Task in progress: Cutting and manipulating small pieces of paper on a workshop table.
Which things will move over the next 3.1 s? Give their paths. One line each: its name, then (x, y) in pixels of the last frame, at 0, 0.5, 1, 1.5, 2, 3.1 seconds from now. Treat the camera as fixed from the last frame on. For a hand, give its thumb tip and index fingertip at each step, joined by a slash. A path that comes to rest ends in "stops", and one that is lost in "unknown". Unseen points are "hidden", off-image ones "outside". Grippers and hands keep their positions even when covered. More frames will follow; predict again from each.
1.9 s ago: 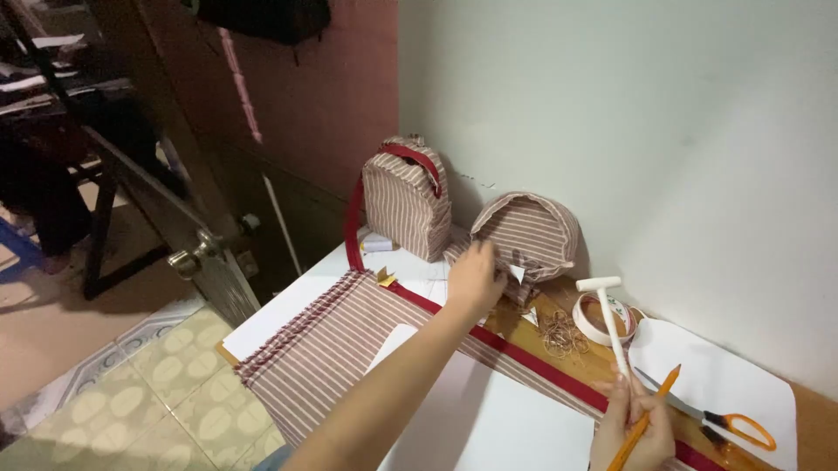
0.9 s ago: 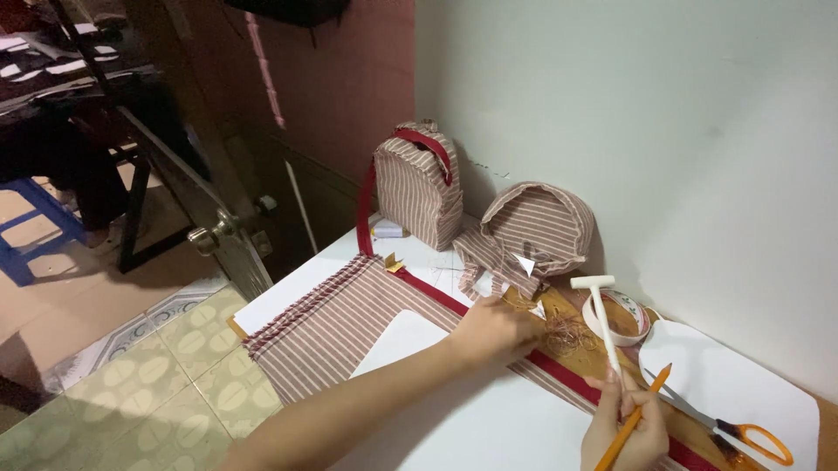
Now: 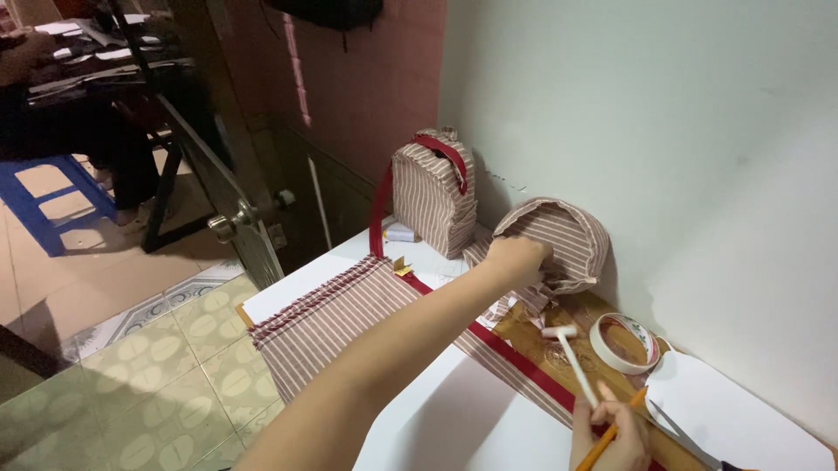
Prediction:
small folded white paper: (528, 254) (526, 239) (530, 367) (534, 374) stops
orange pencil: (610, 433) (627, 427) (583, 425) (583, 427) (589, 434) (584, 428)
left hand: (530, 274)/(535, 267) (522, 251)/(529, 232) (510, 375)/(537, 359) (522, 372)/(544, 357) (532, 393)/(548, 362) (531, 374)/(544, 364)
right hand: (582, 402)/(588, 424) (580, 387)/(593, 411) (537, 396)/(550, 408) (539, 398)/(555, 414) (549, 391)/(569, 414) (539, 391)/(562, 414)

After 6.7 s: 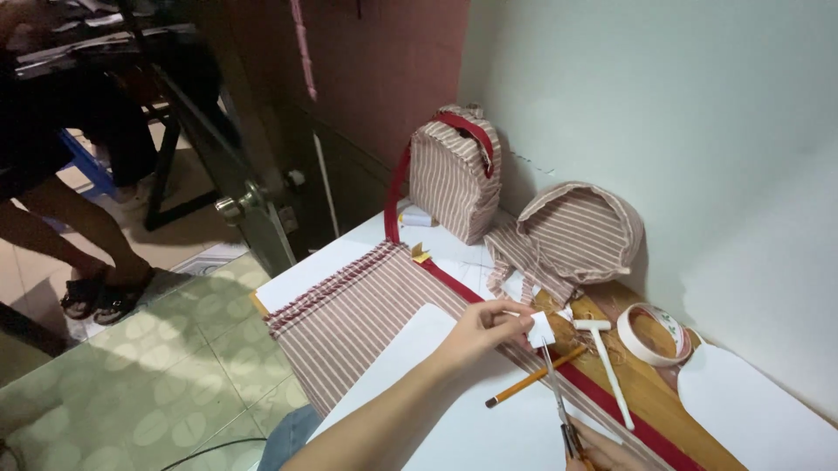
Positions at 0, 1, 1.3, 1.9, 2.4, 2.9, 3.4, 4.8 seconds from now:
small folded white paper: (540, 330) (540, 334) (538, 332) (536, 332) (537, 333) (538, 336) (546, 340) (565, 362)
orange-handled scissors: (563, 416) (561, 415) (559, 418) (558, 418) (556, 421) (559, 424) (572, 424) (582, 430)
left hand: (532, 321)/(539, 317) (536, 322)/(545, 321) (535, 319)/(542, 319) (532, 318)/(541, 314) (533, 318)/(543, 318) (535, 321)/(544, 322) (539, 329)/(549, 327) (558, 367)/(564, 343)
right hand: (591, 446)/(566, 421) (580, 462)/(564, 412) (573, 469)/(563, 413) outside/(564, 413) outside/(562, 417) outside/(562, 417) (583, 452)/(564, 412) (589, 459)/(569, 412)

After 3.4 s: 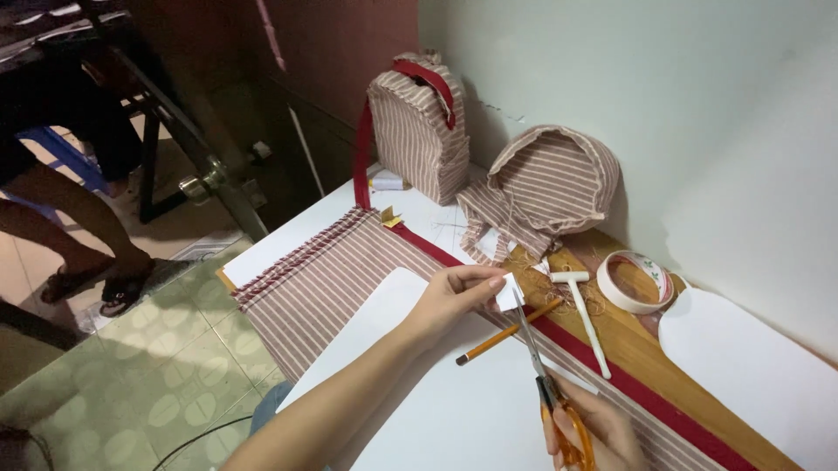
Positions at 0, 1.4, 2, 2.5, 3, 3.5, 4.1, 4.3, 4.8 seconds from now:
small folded white paper: (508, 293) (529, 314) (531, 313) (478, 254) (468, 246) (569, 314) (589, 375) (589, 368) (587, 364)
orange-handled scissors: (542, 377) (544, 382) (543, 381) (572, 371) (626, 341) (615, 343) stops
left hand: (499, 282)/(512, 279) (521, 319)/(529, 295) (527, 319)/(538, 289) (478, 266)/(476, 236) (460, 251)/(463, 241) (562, 307)/(569, 296) (591, 357)/(597, 351) (600, 388)/(592, 361) (578, 366)/(598, 353)
right hand: (552, 403)/(537, 366) (554, 409)/(539, 365) (549, 412)/(538, 362) (558, 408)/(577, 356) (632, 382)/(652, 348) (613, 373)/(629, 354) (610, 385)/(610, 356) (613, 387)/(613, 356) (574, 400)/(596, 342)

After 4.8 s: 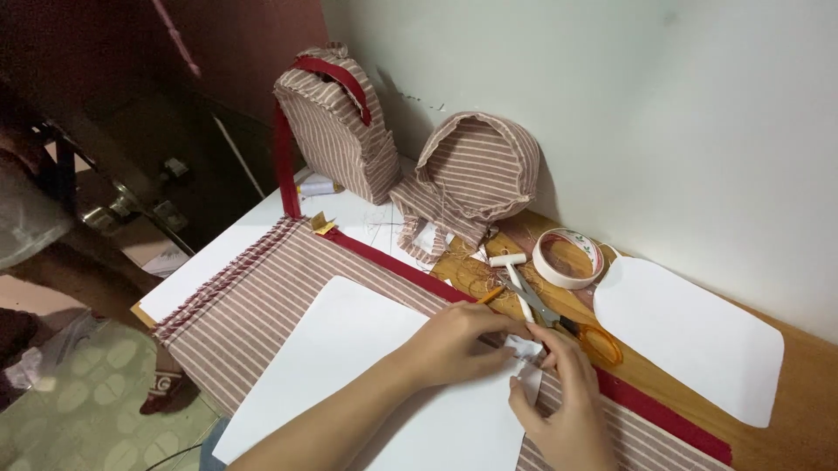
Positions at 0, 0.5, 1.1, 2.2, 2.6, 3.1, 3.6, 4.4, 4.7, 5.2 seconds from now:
small folded white paper: (524, 349) (538, 343) (537, 341) (536, 355) (505, 321) (442, 272) (443, 273) (452, 284) (449, 276) (446, 273)
left hand: (513, 354)/(531, 338) (528, 366)/(542, 329) (526, 361)/(536, 319) (527, 353)/(536, 340) (501, 329)/(506, 304) (439, 275)/(449, 258) (439, 271)/(452, 260) (435, 269)/(434, 255) (436, 266)/(444, 274) (437, 268)/(445, 272)
right hand: (517, 386)/(532, 326) (532, 376)/(553, 326) (544, 370)/(548, 326) (544, 375)/(554, 346) (547, 367)/(551, 341) (494, 286)/(488, 277) (460, 289)/(466, 269) (472, 295)/(474, 278) (462, 292)/(462, 278) (449, 291)/(455, 270)

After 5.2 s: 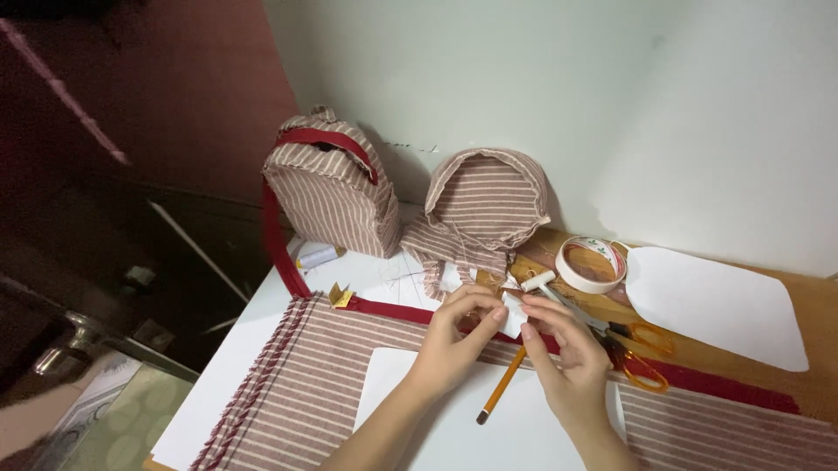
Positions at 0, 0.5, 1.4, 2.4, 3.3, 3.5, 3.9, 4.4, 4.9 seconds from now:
small folded white paper: (513, 314) (519, 303) (521, 304) (501, 290) (443, 259) (444, 265) (490, 303) (503, 309) (499, 310)
left hand: (504, 312)/(511, 313) (504, 314)/(510, 312) (507, 316)/(512, 316) (493, 305)/(495, 305) (438, 268)/(442, 271) (434, 265)/(441, 279) (478, 299)/(475, 302) (493, 312)/(484, 290) (491, 308)/(494, 291)
right hand: (522, 332)/(521, 308) (523, 329)/(521, 311) (525, 326)/(519, 317) (533, 320)/(528, 305) (527, 354)/(525, 344) (493, 345)/(493, 348) (501, 336)/(507, 300) (511, 332)/(513, 312) (502, 336)/(516, 302)

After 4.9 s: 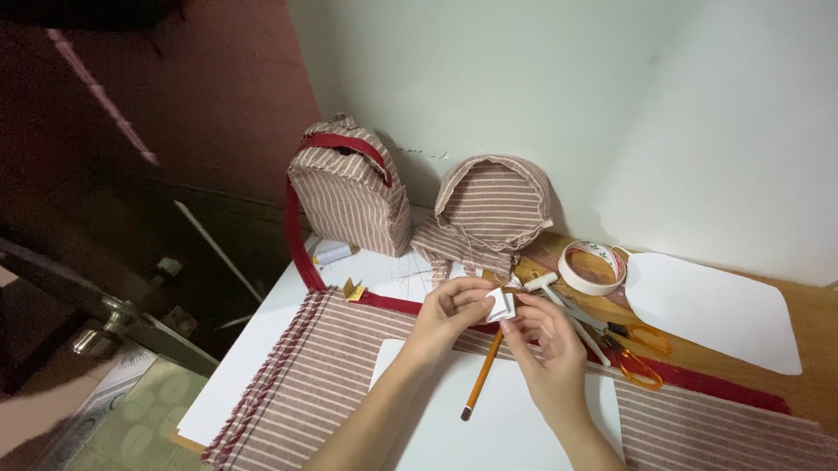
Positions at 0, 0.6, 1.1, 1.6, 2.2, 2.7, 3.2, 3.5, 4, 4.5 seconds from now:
small folded white paper: (500, 305) (497, 309) (489, 317) (444, 405) (431, 416) (419, 403) (424, 394) stops
left hand: (492, 303)/(496, 287) (494, 305)/(496, 284) (453, 317)/(468, 306) (428, 423)/(428, 400) (417, 426)/(417, 414) (405, 411)/(411, 402) (418, 428)/(416, 404) (421, 426)/(419, 403) stops
right hand: (503, 328)/(517, 297) (504, 325)/(509, 292) (501, 327)/(490, 300) (457, 398)/(447, 372) (444, 411)/(447, 392) (437, 432)/(432, 404) (443, 409)/(441, 393) (444, 409)/(445, 391) (440, 423)/(439, 396) (446, 411)/(444, 393)

